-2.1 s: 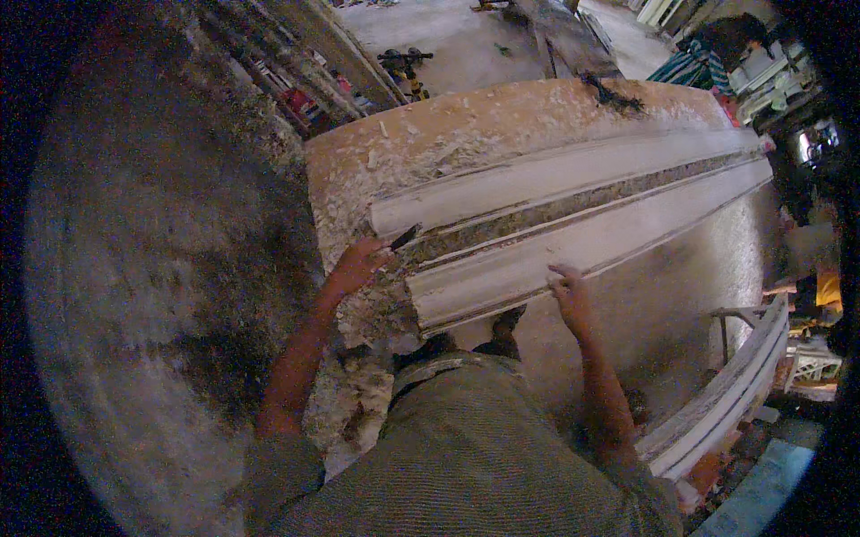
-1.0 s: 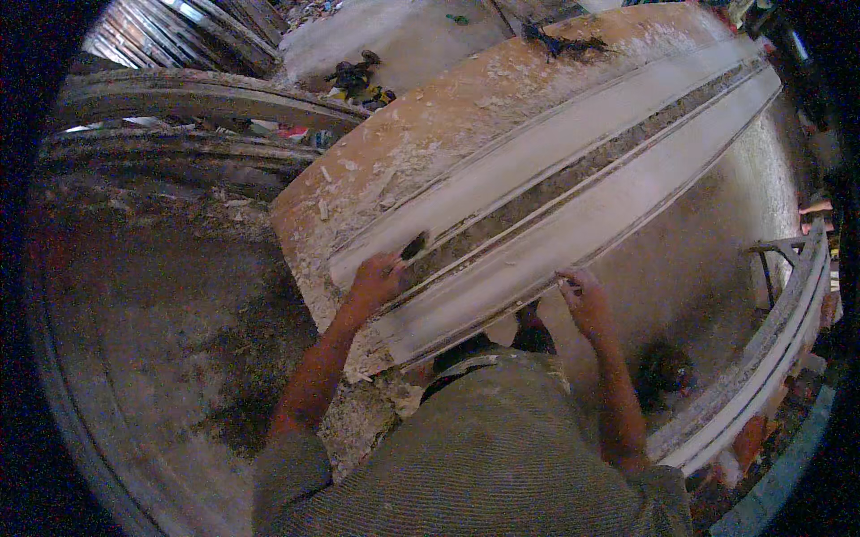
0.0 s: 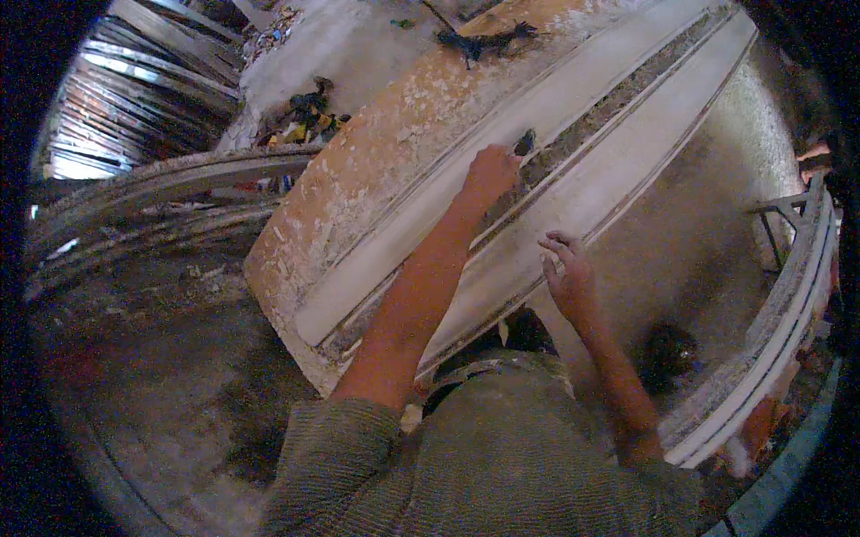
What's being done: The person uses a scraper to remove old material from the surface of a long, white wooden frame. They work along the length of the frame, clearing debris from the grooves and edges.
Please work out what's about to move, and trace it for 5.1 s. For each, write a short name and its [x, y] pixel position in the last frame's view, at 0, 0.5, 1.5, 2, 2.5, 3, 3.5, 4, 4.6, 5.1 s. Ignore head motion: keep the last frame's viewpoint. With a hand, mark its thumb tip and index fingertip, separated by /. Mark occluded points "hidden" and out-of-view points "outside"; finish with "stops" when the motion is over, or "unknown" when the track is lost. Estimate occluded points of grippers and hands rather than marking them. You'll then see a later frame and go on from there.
small dark-bristled brush: [523, 145] [340, 341] [421, 259] [502, 184] [562, 140] [408, 259] [548, 135] [524, 149] [552, 136] [568, 130]
left hand: [510, 170]/[498, 170] [331, 354]/[332, 339] [397, 289]/[404, 265] [479, 209]/[479, 192] [552, 152]/[546, 138] [417, 269]/[412, 257] [547, 148]/[538, 147] [531, 162]/[519, 164] [549, 150]/[542, 139] [554, 149]/[552, 132]
right hand: [548, 261]/[544, 245] [527, 316]/[521, 305] [579, 234]/[570, 224] [613, 189]/[608, 175] [622, 204]/[617, 192] [568, 234]/[560, 212] [582, 196]/[591, 166] [677, 149]/[678, 134] [681, 142]/[677, 133] [658, 164]/[653, 156]

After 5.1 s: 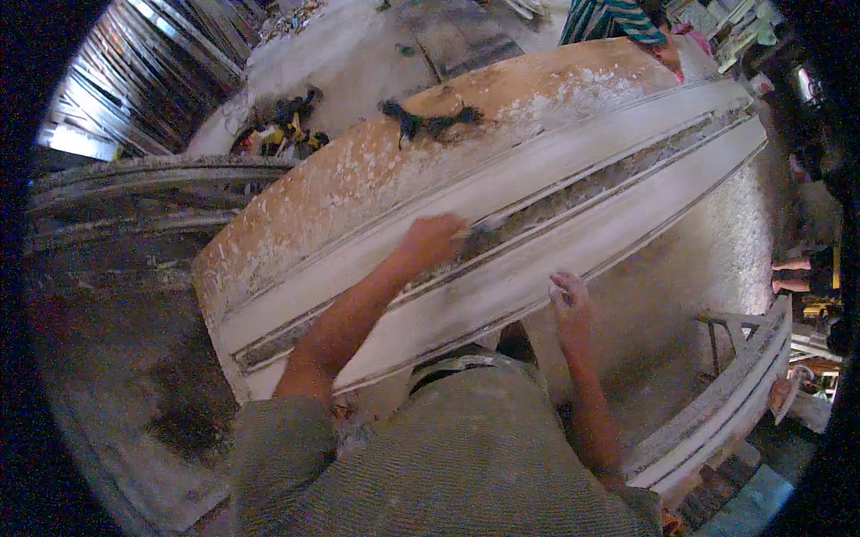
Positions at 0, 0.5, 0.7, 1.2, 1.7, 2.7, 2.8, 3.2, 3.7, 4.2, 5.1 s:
small dark-bristled brush: [478, 230] [357, 293] [404, 266] [495, 220] [626, 154] [596, 169] [529, 197] [546, 188] [610, 156] [683, 122] [694, 126]
left hand: [456, 247]/[462, 229] [356, 304]/[357, 287] [384, 286]/[388, 270] [471, 235]/[478, 221] [607, 164]/[606, 155] [589, 180]/[579, 171] [524, 211]/[513, 204] [545, 202]/[533, 199] [610, 168]/[601, 172] [679, 134]/[670, 135] [698, 132]/[690, 136]
right hand: [554, 290]/[555, 278] [531, 304]/[529, 291] [538, 305]/[536, 291] [555, 293]/[555, 282] [645, 233]/[641, 223] [655, 225]/[650, 217] [651, 228]/[646, 221] [642, 223]/[636, 216] [659, 206]/[655, 198] [717, 166]/[714, 161] [727, 186]/[723, 183]

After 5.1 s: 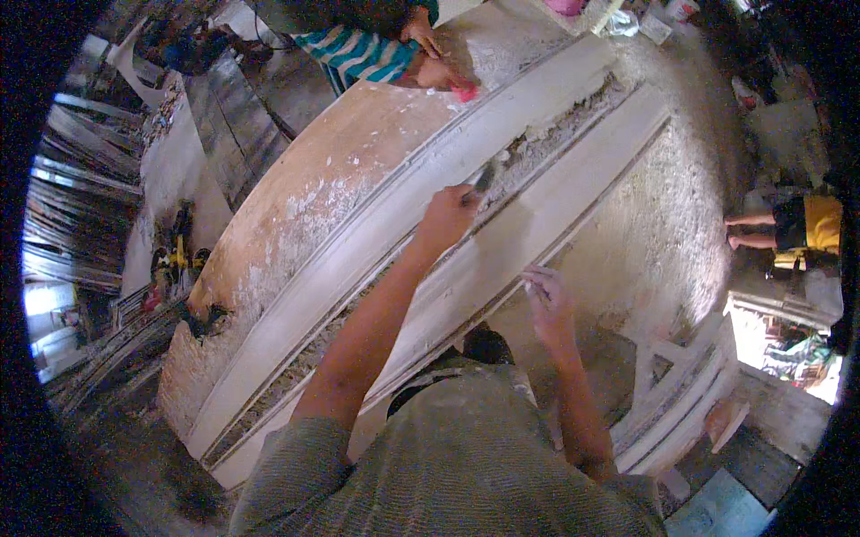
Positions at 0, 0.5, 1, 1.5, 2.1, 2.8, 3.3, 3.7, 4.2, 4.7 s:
small dark-bristled brush: [480, 184] [527, 212] [479, 251] [520, 160] [373, 275] [450, 209] [476, 185] [373, 259] [245, 355] [218, 376]
left hand: [483, 196]/[477, 200] [509, 239]/[510, 230] [332, 350]/[331, 338] [314, 377]/[295, 382] [315, 381]/[297, 391] [319, 381]/[300, 390] [326, 376]/[305, 386] [327, 365]/[306, 376] [309, 434]/[291, 437] [341, 482]/[339, 483]
right hand: [529, 284]/[525, 275] [510, 235]/[507, 223] [486, 271]/[483, 264] [544, 160]/[533, 150] [398, 259]/[388, 261] [473, 192]/[457, 191] [503, 189]/[494, 185] [394, 259]/[397, 244] [255, 361]/[246, 352] [223, 373]/[220, 365]

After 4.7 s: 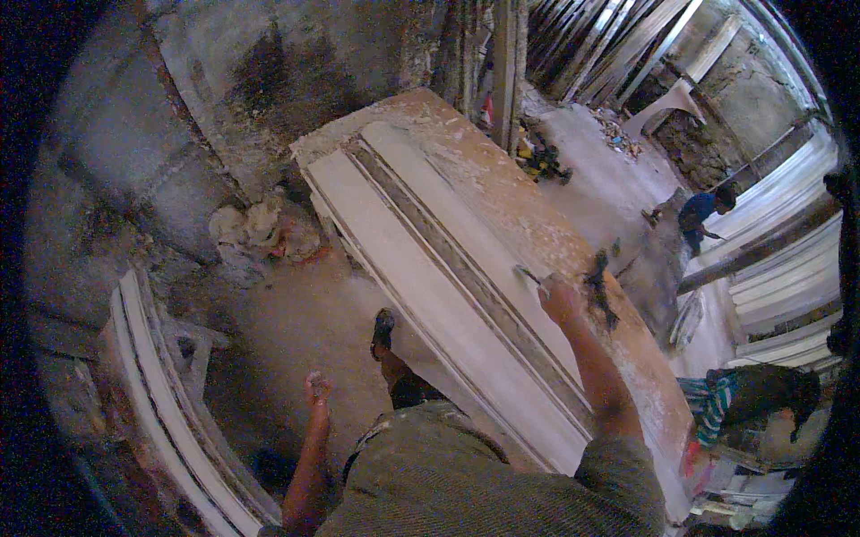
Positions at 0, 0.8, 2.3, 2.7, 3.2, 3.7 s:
small dark-bristled brush: [528, 275] [473, 227] [462, 205] [410, 169] [471, 230] [447, 196]
left hand: [330, 384]/[318, 372] [291, 262]/[288, 251] [376, 185]/[372, 164] [366, 183]/[363, 158] [366, 179]/[364, 156] [372, 176]/[368, 151]
right hand: [539, 291]/[544, 287] [484, 240]/[488, 238] [459, 206]/[462, 216] [411, 179]/[417, 183] [472, 241]/[477, 245] [445, 207]/[450, 211]

